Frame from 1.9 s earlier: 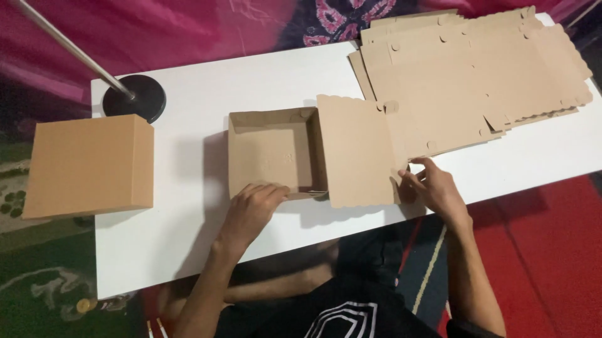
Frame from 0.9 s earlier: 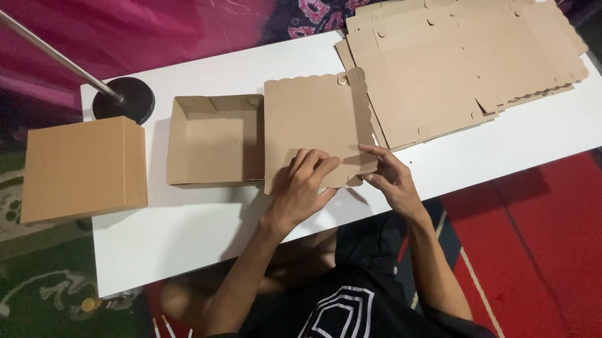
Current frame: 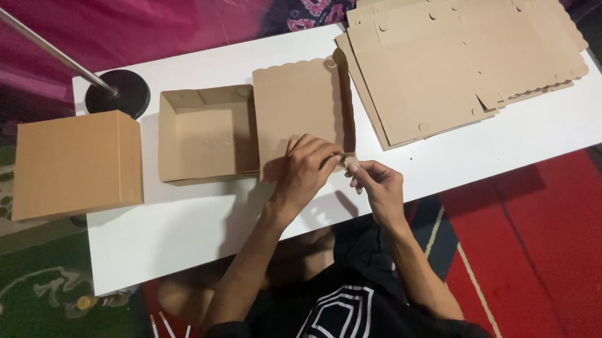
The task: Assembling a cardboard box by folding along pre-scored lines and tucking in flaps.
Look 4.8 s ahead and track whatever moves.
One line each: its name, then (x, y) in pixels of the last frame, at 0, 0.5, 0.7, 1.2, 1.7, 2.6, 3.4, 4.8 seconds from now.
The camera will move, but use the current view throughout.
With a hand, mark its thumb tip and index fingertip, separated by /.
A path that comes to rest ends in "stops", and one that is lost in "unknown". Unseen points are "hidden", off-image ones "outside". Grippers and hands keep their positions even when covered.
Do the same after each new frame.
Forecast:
brown cardboard box with scalloped lid: (258, 126) (258, 128) (258, 127) (256, 129) (252, 128) (283, 128) (281, 126) (278, 113)
left hand: (338, 157)/(344, 152) (342, 163)/(350, 162) (346, 167)/(348, 159) (343, 170)/(346, 167) (335, 163)/(338, 161) (281, 215)/(277, 211) (267, 234)/(265, 220) (256, 200)/(259, 196)
right hand: (351, 167)/(350, 169) (353, 166)/(351, 170) (349, 175)/(350, 168) (354, 166)/(362, 153) (343, 164)/(348, 163) (350, 121)/(347, 118) (301, 189)/(301, 185) (263, 197)/(269, 185)

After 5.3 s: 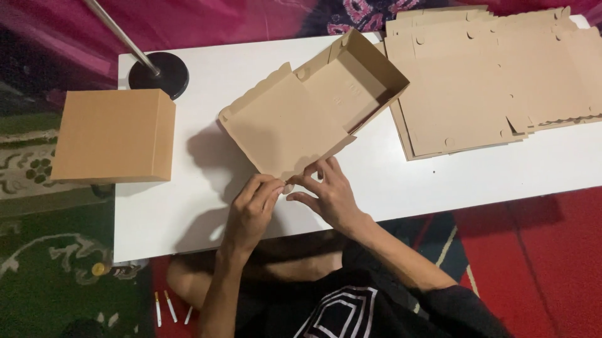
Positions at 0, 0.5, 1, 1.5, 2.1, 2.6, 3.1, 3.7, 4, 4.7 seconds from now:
brown cardboard box with scalloped lid: (316, 107) (314, 110) (313, 108) (313, 112) (303, 120) (300, 115) (327, 131) (321, 131) (322, 134) (319, 136)
left hand: (282, 188)/(283, 187) (277, 190)/(278, 189) (273, 189)/(272, 184) (273, 189)/(272, 190) (231, 180)/(236, 174) (241, 143)/(225, 144) (306, 164)/(299, 144) (304, 166)/(280, 137) (305, 161)/(280, 131) (298, 104)/(284, 94)
right hand: (288, 194)/(290, 179) (279, 190)/(285, 183) (275, 188)/(279, 182) (271, 190)/(280, 184) (313, 158)/(314, 139) (369, 146)/(385, 124) (396, 141)/(373, 136) (369, 108)/(380, 98) (354, 93)/(351, 98) (347, 100)/(354, 104)

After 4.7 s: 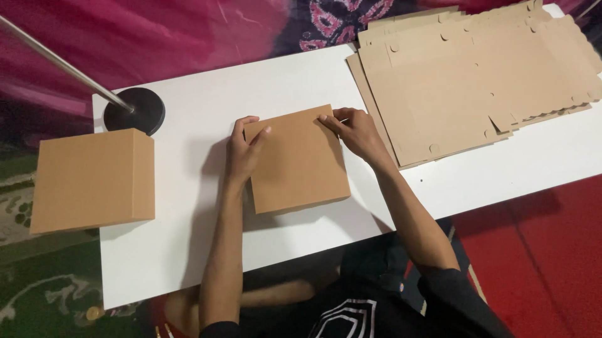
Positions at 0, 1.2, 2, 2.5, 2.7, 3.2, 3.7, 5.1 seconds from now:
left hand: (271, 130)/(258, 119) (268, 138)/(251, 125) (272, 174)/(246, 147) (273, 174)/(249, 149) (271, 175)/(248, 149) (302, 207)/(266, 164) (310, 224)/(288, 174) (299, 203)/(286, 172)
right hand: (320, 121)/(330, 122) (317, 122)/(321, 110) (335, 183)/(347, 160) (335, 185)/(346, 165) (334, 190)/(345, 167) (331, 189)/(339, 160) (358, 179)/(349, 156) (325, 202)/(324, 200)

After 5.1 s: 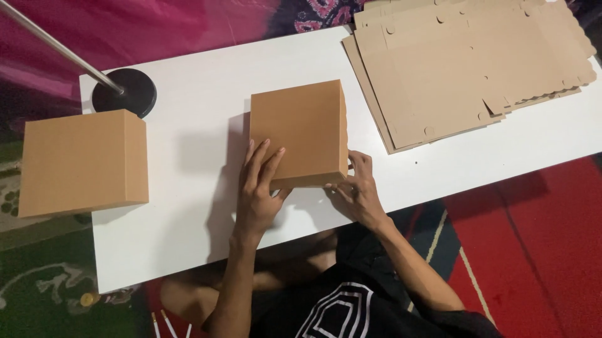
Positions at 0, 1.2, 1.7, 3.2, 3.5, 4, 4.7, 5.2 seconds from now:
brown cardboard box with scalloped lid: (298, 134) (304, 141) (298, 137) (269, 152) (278, 156) (288, 155) (286, 142) (287, 144)
left hand: (298, 183)/(285, 151) (303, 187)/(294, 161) (298, 188)/(288, 158) (265, 181)/(218, 164) (250, 177)/(220, 155) (284, 197)/(243, 160) (294, 186)/(269, 152) (260, 199)/(259, 181)
right hand: (324, 181)/(323, 181) (342, 164)/(336, 177) (336, 187)/(339, 181) (315, 156)/(320, 144) (319, 161)/(323, 161) (318, 151)/(327, 125) (306, 182)/(302, 151) (343, 176)/(338, 174)

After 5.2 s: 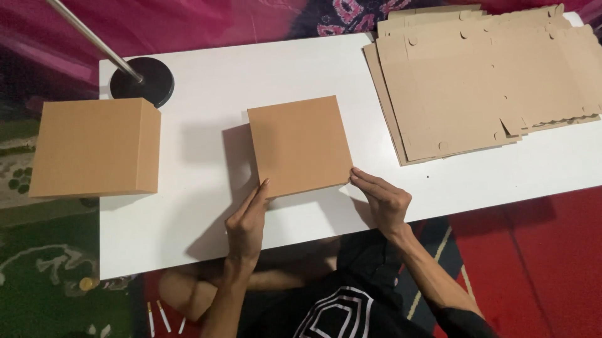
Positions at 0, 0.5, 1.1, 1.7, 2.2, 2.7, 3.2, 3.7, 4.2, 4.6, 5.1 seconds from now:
brown cardboard box with scalloped lid: (300, 146) (289, 129) (290, 150) (292, 158) (291, 160) (286, 152) (286, 144) (289, 146) (291, 137) (260, 129) (114, 125)
left hand: (269, 199)/(270, 180) (269, 152)/(227, 132) (270, 119)/(270, 107) (261, 114)/(257, 124) (251, 117)/(251, 113) (255, 168)/(240, 149) (255, 176)/(242, 151) (299, 190)/(230, 156) (242, 182)/(239, 171) (238, 174)/(217, 154) (50, 178)/(55, 153)
right hand: (354, 182)/(349, 179) (333, 121)/(344, 100) (275, 104)/(275, 100) (298, 106)/(299, 115) (318, 140)/(316, 140) (316, 137)/(318, 124) (317, 156)/(316, 143) (293, 192)/(340, 133) (347, 157)/(347, 147) (311, 145)/(306, 132) (178, 146)/(188, 102)

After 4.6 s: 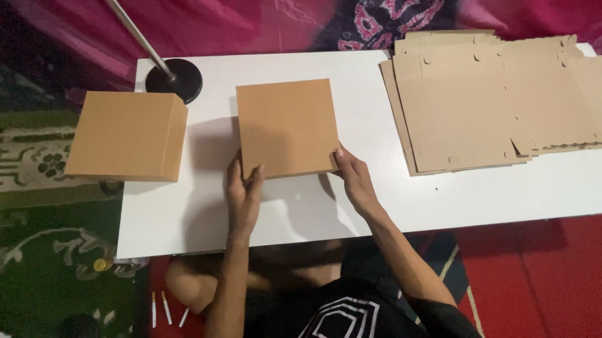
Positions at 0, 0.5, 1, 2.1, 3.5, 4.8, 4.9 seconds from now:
brown cardboard box with scalloped lid: (288, 129) (159, 108) (119, 120) (131, 117) stops
flat die-cut cardboard box blank: (505, 102) (505, 102) (505, 102) (505, 102) (505, 102) (528, 108) (525, 104)
left hand: (264, 167)/(245, 147) (98, 147)/(102, 126) (52, 161)/(65, 147) (54, 154)/(74, 138) (153, 189)/(150, 186) (430, 114)/(416, 111) (436, 117)/(431, 125)
right hand: (336, 147)/(330, 137) (216, 133)/(227, 95) (166, 147)/(178, 112) (169, 143)/(181, 117) (286, 121)/(288, 116) (553, 146)/(553, 145) (547, 147)/(546, 146)

